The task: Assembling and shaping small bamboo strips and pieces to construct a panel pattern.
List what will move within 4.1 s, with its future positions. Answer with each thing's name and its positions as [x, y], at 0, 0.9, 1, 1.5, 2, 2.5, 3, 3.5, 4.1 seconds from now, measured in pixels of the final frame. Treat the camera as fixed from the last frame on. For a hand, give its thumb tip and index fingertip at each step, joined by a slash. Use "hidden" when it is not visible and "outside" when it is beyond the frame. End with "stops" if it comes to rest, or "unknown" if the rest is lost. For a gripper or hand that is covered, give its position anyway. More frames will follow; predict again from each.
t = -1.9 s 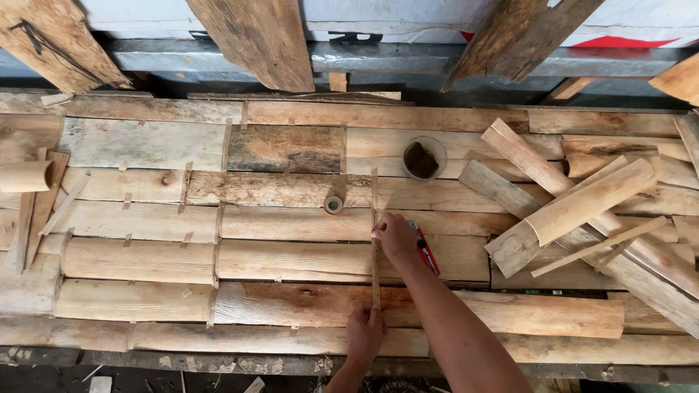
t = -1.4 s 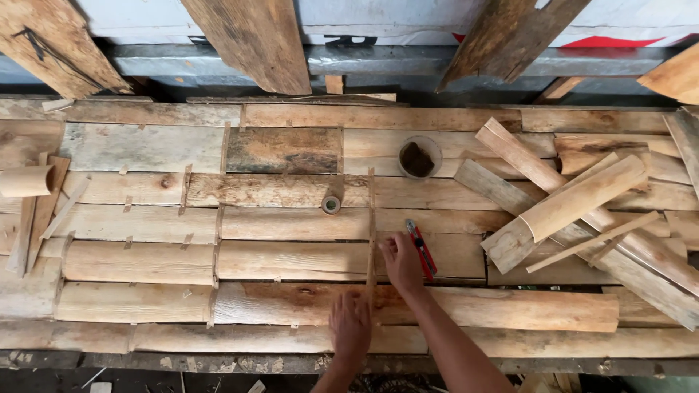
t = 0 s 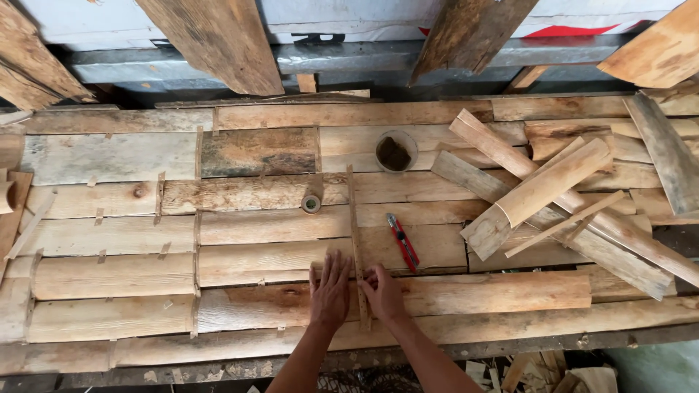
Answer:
red utility knife: [403, 242] [403, 242] [403, 242] [390, 255] [381, 266] [385, 267] [417, 260] [418, 257] [382, 226]
right hand: [359, 281]/[368, 272] [375, 264]/[383, 249] [387, 253]/[398, 235] [398, 268]/[395, 245] [391, 280]/[383, 258] [395, 278]/[384, 258] [415, 281]/[417, 255] [414, 277]/[415, 251] [372, 236]/[381, 221]

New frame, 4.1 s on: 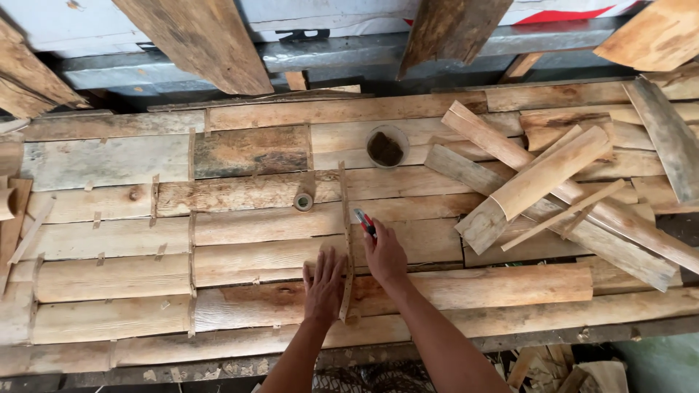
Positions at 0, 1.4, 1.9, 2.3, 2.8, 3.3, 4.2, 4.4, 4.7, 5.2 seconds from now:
red utility knife: [367, 225] [367, 203] [365, 202] [365, 199] [363, 202] [376, 206] [378, 216] stops
right hand: [366, 234]/[374, 220] [357, 217]/[374, 208] [350, 214]/[372, 211] [345, 210]/[372, 211] [344, 222]/[372, 212] [366, 210]/[379, 214] [353, 225]/[363, 229] [354, 228]/[363, 228] [348, 226]/[363, 231] [346, 230]/[364, 223]

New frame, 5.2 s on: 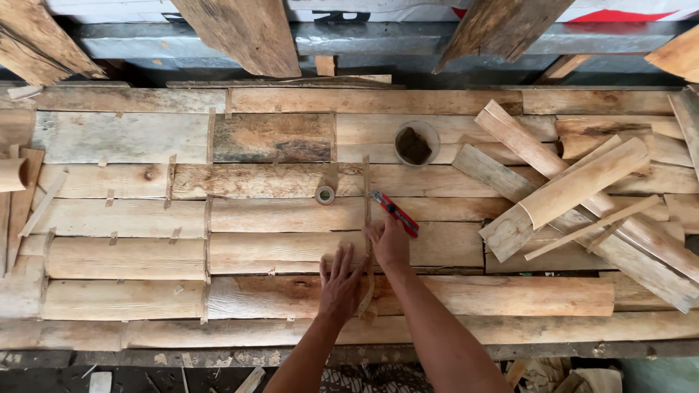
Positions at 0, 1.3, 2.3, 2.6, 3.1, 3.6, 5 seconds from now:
left hand: [358, 281]/[366, 253] [359, 284]/[360, 257] [359, 283]/[359, 271] stops
right hand: [365, 227]/[383, 222] [367, 251]/[387, 249] [368, 259]/[388, 244] [368, 264]/[387, 241] [368, 266]/[385, 236] [372, 265]/[385, 254] [372, 281]/[375, 275]

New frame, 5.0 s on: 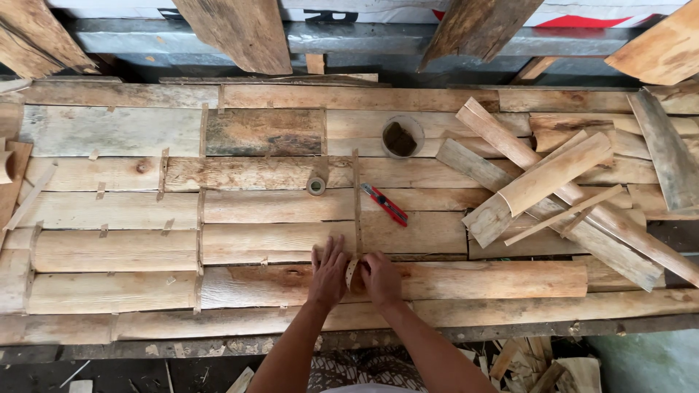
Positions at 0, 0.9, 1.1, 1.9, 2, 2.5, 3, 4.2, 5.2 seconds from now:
left hand: [344, 268]/[349, 256] [349, 269]/[349, 254] [349, 267]/[349, 253] [347, 267]/[348, 254] [347, 268]/[348, 254] [349, 267]/[348, 252] [347, 269]/[349, 253] [353, 273]/[348, 274] [366, 283]/[358, 297]
right hand: [361, 267]/[364, 262] [364, 275]/[366, 264] [363, 275]/[364, 261] [368, 282]/[361, 269] [367, 285]/[362, 273] [373, 284]/[358, 256] [371, 263]/[375, 259] [358, 265]/[372, 264] [354, 271]/[370, 264]

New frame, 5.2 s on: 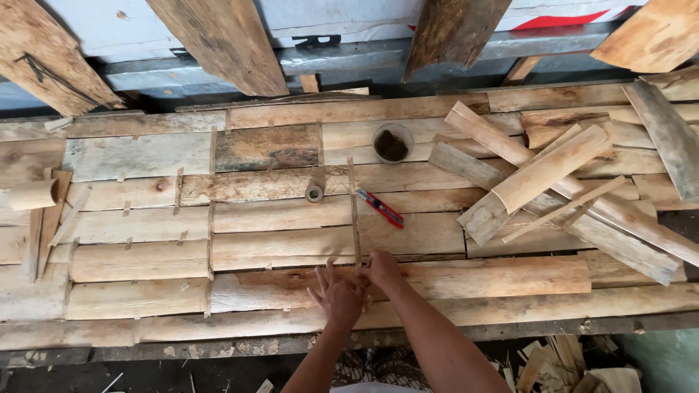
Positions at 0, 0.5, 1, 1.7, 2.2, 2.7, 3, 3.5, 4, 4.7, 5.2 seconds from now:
left hand: [363, 286]/[356, 300] [380, 292]/[371, 270] [335, 264]/[332, 249] [350, 271]/[351, 247] [351, 274]/[351, 242] [352, 271]/[353, 241] [355, 267]/[352, 241] [352, 263]/[351, 242] stops
right hand: [355, 277]/[370, 269] [364, 265]/[370, 263] [353, 281]/[371, 273] [362, 261]/[372, 261] [375, 166]/[393, 147] [375, 168]/[394, 152] [375, 231]/[379, 217] [369, 287]/[359, 264] [367, 281]/[366, 248] [363, 285]/[356, 259] [366, 278]/[363, 248]

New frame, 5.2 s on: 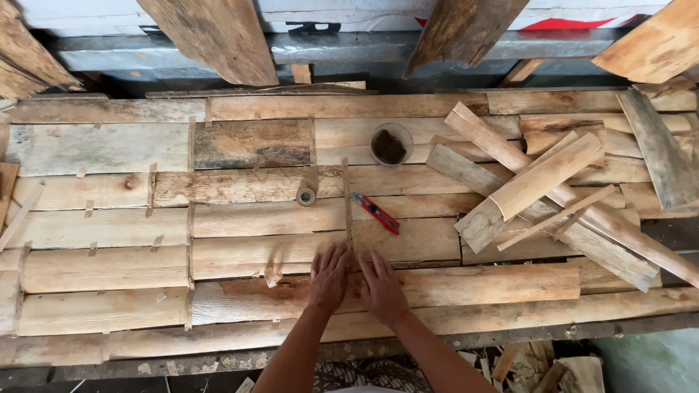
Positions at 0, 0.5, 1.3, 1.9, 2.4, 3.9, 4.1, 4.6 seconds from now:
left hand: [345, 270]/[348, 247] [346, 273]/[349, 251] [347, 272]/[349, 249] [346, 272]/[348, 249] [346, 271]/[349, 249] [354, 303]/[350, 251] stops
right hand: [363, 286]/[361, 255] [382, 183]/[397, 161] [374, 267]/[374, 257] [360, 290]/[359, 259] [367, 256]/[372, 253] [372, 301]/[377, 281] [369, 303]/[377, 281] [366, 317]/[377, 307]

